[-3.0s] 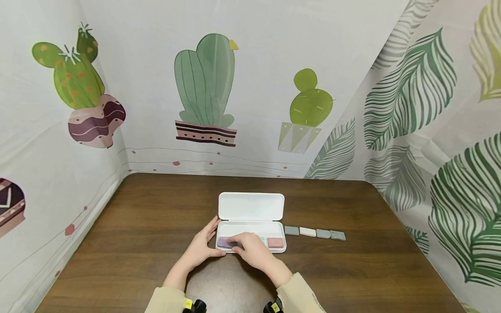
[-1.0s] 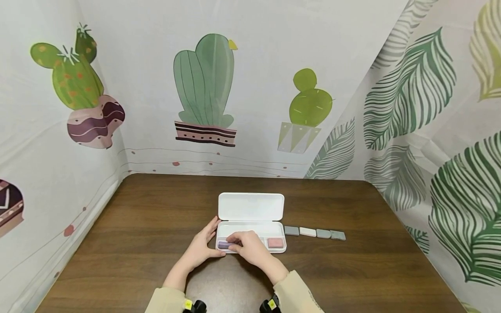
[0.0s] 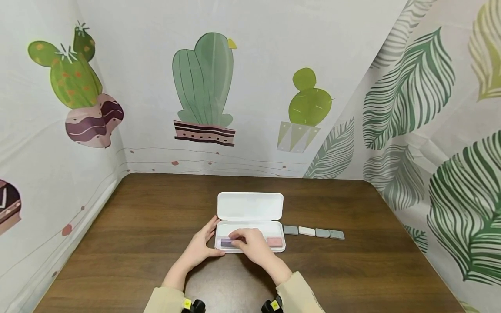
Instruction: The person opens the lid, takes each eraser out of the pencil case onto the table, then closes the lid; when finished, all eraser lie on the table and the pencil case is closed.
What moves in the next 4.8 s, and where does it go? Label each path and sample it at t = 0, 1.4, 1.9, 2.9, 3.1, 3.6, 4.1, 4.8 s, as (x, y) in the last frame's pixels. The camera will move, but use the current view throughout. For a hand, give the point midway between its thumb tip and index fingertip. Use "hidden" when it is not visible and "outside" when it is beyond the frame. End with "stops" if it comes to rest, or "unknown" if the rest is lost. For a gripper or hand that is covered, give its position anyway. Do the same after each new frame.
purple eraser: (228, 243) (294, 237) stops
right hand: (231, 240) (297, 235) (296, 239) (294, 236) (292, 233) (266, 237) (251, 246) (247, 247)

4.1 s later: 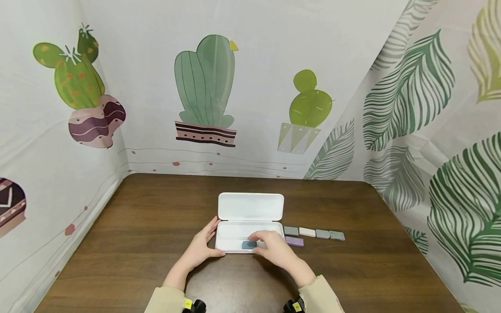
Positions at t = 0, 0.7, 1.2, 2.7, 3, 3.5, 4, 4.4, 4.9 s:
blue eraser: (249, 245) (249, 245) (249, 245) (249, 246) (256, 242) (291, 232) (310, 239) stops
right hand: (251, 246) (248, 247) (248, 247) (249, 245) (257, 241) (293, 231) (312, 238) stops

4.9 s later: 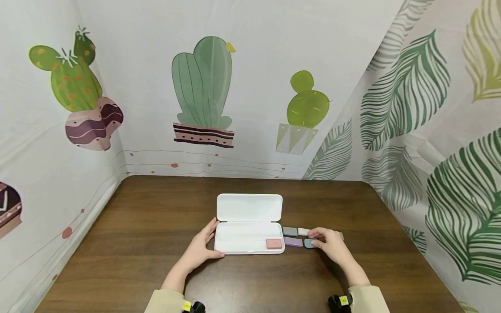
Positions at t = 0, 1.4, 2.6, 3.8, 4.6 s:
right hand: (311, 240) (276, 243) (271, 249) stops

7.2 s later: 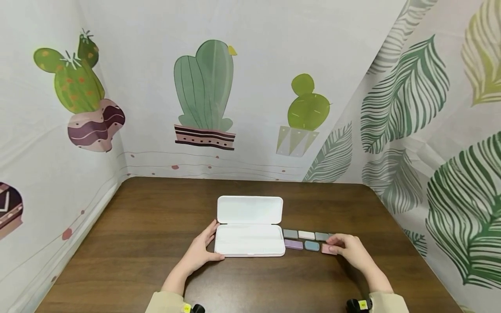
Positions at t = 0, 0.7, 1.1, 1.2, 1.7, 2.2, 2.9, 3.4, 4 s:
white pencil case: (250, 227) (250, 227) (250, 227) (250, 227) (250, 227) (250, 227) (250, 229) (250, 238) (250, 240)
right hand: (329, 247) (328, 245) (322, 236) (318, 231) (297, 213) (282, 203) (284, 206) (282, 221) (280, 236)

